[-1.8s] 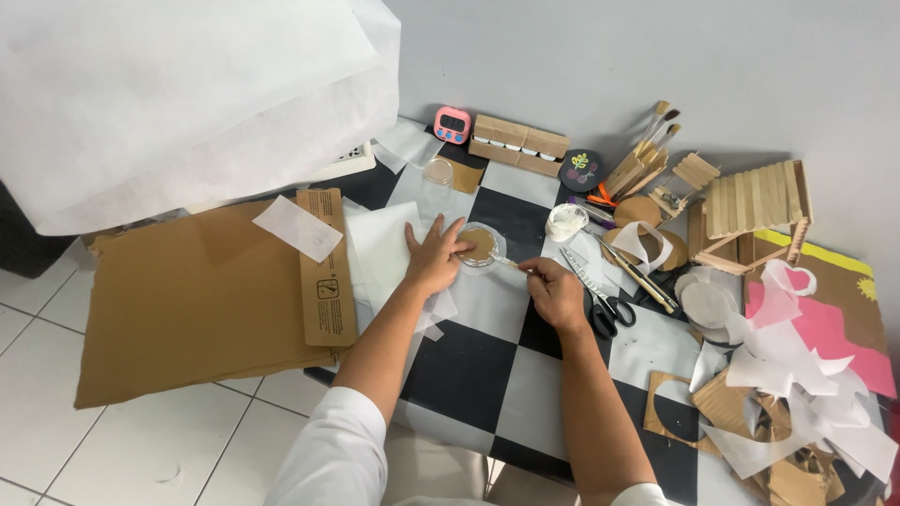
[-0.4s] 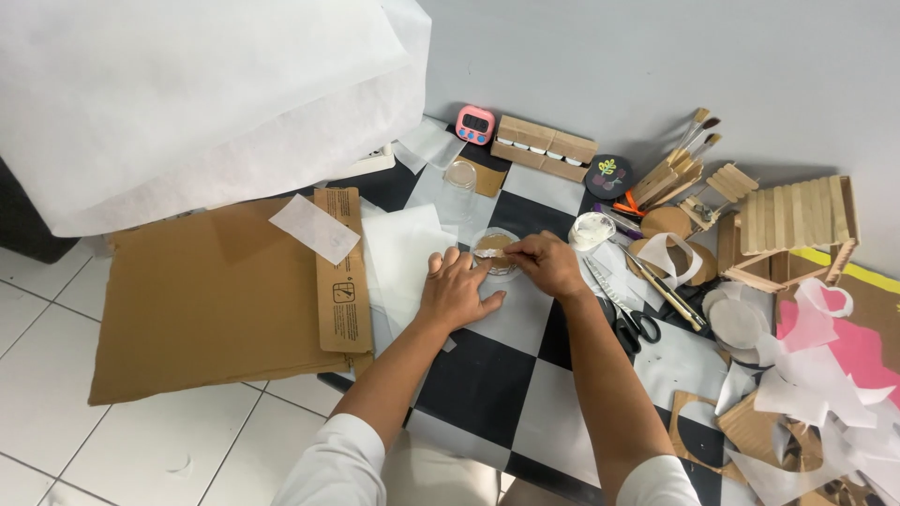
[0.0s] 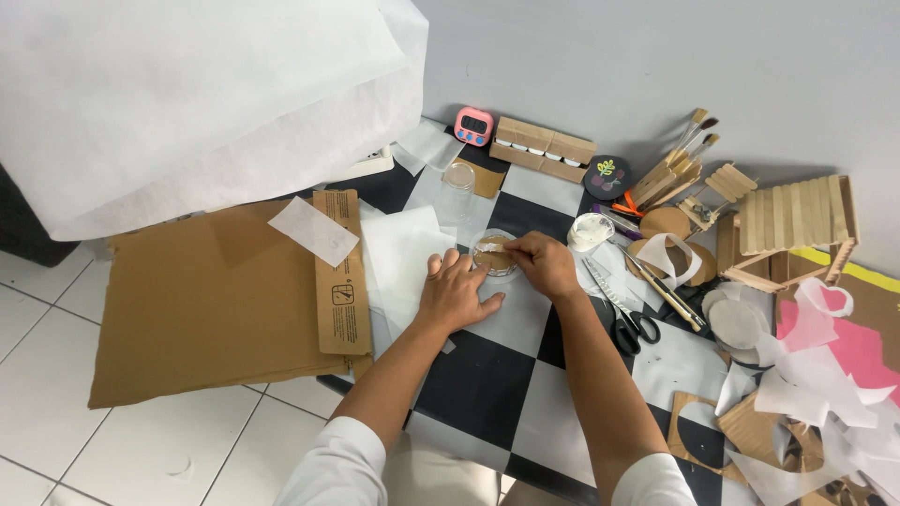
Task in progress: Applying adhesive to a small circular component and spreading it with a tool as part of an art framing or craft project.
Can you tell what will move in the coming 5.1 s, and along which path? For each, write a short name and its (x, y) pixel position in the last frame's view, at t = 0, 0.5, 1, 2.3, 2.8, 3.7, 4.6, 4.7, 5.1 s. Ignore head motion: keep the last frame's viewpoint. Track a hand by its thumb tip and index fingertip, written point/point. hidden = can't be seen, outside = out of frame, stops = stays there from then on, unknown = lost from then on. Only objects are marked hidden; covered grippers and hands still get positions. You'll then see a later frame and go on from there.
wooden glue stick: (496, 247) (504, 242) (496, 265) (497, 276) (496, 269) (577, 255) (609, 239) stops
left hand: (504, 294)/(486, 269) (504, 295)/(486, 264) (490, 293)/(493, 222) (481, 291)/(500, 223) (482, 291)/(501, 222) (492, 280)/(497, 259) (505, 272)/(496, 255) (515, 277)/(498, 257) (526, 282)/(499, 263)
right hand: (511, 251)/(505, 244) (518, 245)/(511, 237) (513, 273)/(504, 265) (514, 290)/(502, 279) (512, 282)/(501, 272) (589, 274)/(591, 260) (643, 259)/(640, 280) (641, 278)/(646, 282) (648, 302)/(654, 290)

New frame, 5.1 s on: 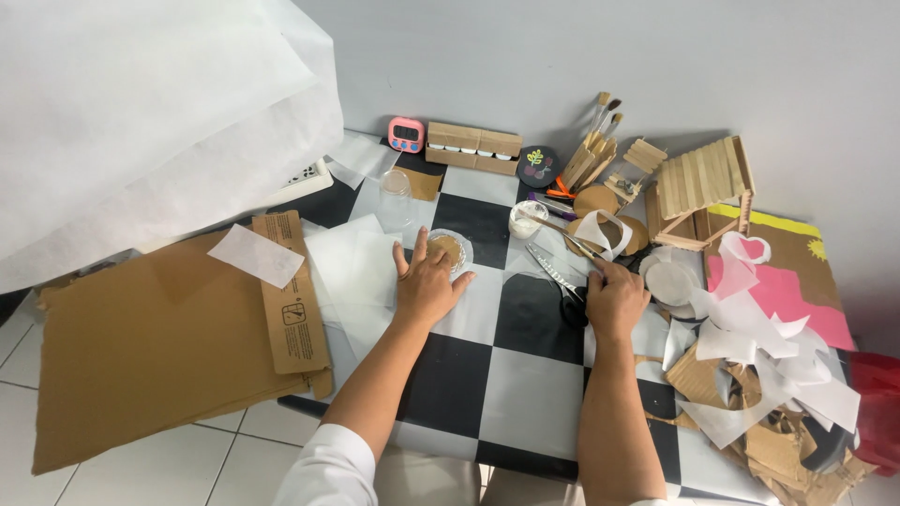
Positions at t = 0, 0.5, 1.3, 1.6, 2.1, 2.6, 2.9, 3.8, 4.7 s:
gold craft knife: (585, 250) (585, 250) (585, 250) (629, 248) (559, 271) (469, 269) (471, 266) (469, 270) (464, 280)
right hand: (593, 276)/(597, 264) (584, 276)/(587, 265) (588, 278)/(595, 271) (597, 276)/(605, 259) (583, 291)/(576, 275) (514, 282)/(502, 265) (511, 287)/(500, 266) (500, 303)/(483, 278) (486, 316)/(475, 290)

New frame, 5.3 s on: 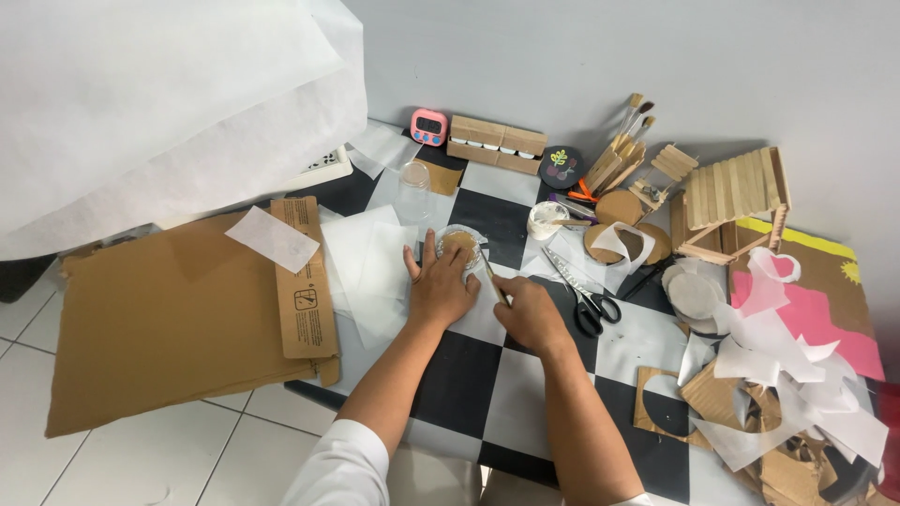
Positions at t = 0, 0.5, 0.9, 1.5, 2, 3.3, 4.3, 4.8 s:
gold craft knife: (496, 282) (500, 277) (489, 267) (490, 265) (487, 267) (487, 266) (496, 268) (488, 263)
right hand: (500, 305)/(493, 279) (508, 298)/(500, 275) (506, 302)/(493, 275) (512, 298)/(496, 275) (508, 300)/(491, 279) (511, 302)/(493, 279) (511, 289)/(505, 269) (507, 294)/(492, 274)

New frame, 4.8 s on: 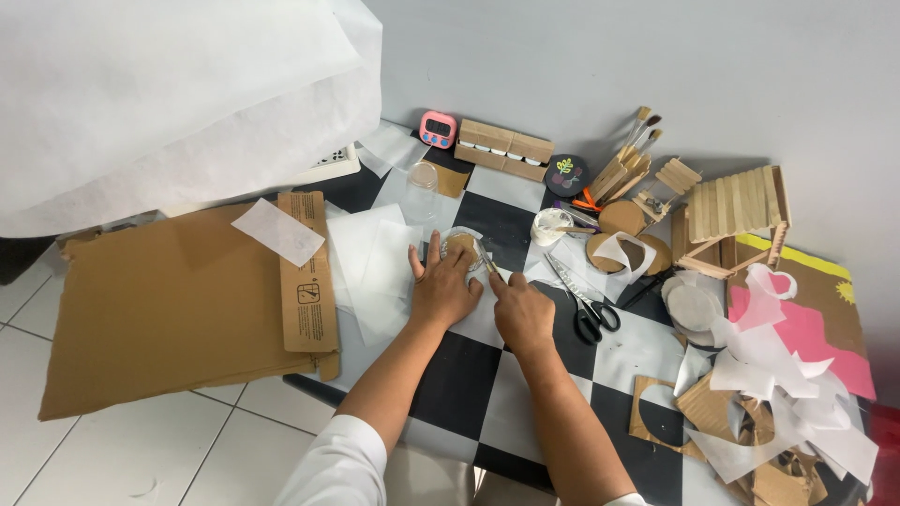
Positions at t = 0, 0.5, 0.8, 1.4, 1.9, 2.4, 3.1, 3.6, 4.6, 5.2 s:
right hand: (508, 299)/(494, 278) (506, 302)/(490, 280) (503, 302)/(489, 282) (502, 301)/(487, 284) (505, 296)/(495, 270) (510, 299)/(495, 276) (499, 296)/(492, 270) (503, 304)/(493, 280) (516, 290)/(510, 268) (508, 301)/(491, 283)

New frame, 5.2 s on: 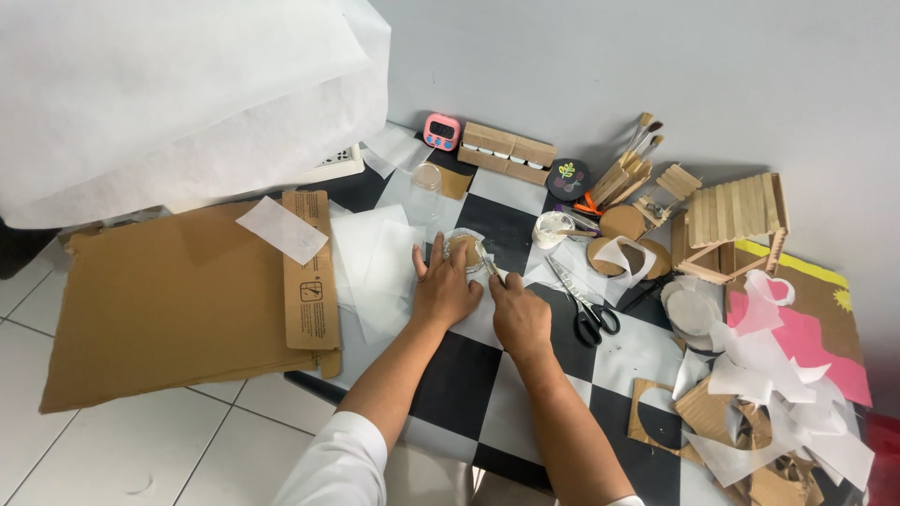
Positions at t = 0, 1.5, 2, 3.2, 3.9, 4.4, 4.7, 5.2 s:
right hand: (509, 302)/(493, 284) (505, 303)/(491, 281) (505, 296)/(498, 273) (519, 292)/(513, 269) (516, 304)/(496, 283) (510, 303)/(490, 284) (508, 296)/(496, 278) (508, 292)/(501, 274)

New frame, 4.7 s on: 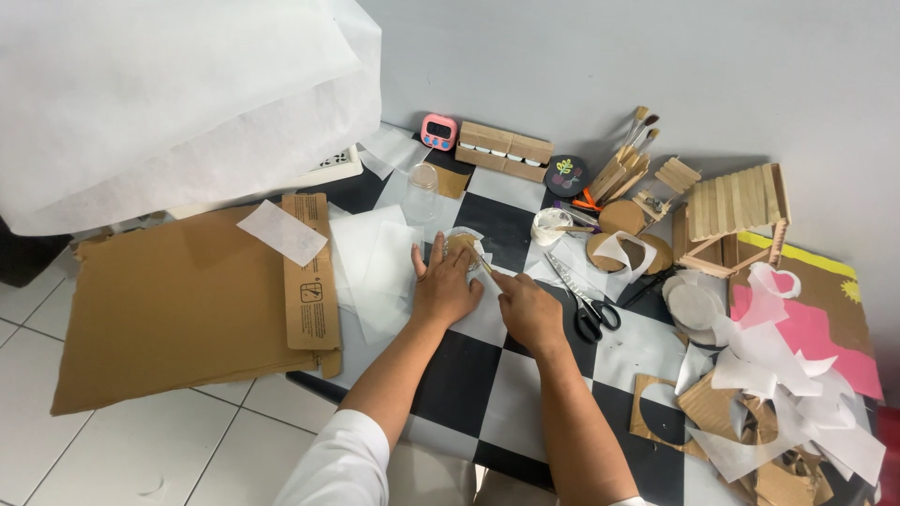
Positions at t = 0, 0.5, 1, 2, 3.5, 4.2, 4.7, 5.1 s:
gold craft knife: (487, 268) (496, 266) (491, 268) (500, 268) (482, 269) (516, 263) (516, 263) (512, 254)
left hand: (472, 283)/(467, 253) (473, 283)/(467, 254) (472, 283)/(467, 254) (473, 278)/(466, 255) (475, 280)/(467, 252) (477, 280)/(468, 256) (468, 271)/(460, 242) (428, 249)/(427, 235)
right hand: (507, 294)/(495, 277) (508, 290)/(501, 272) (507, 293)/(499, 274) (513, 288)/(509, 270) (505, 298)/(487, 286) (524, 287)/(523, 269) (524, 280)/(528, 263) (505, 280)/(507, 265)

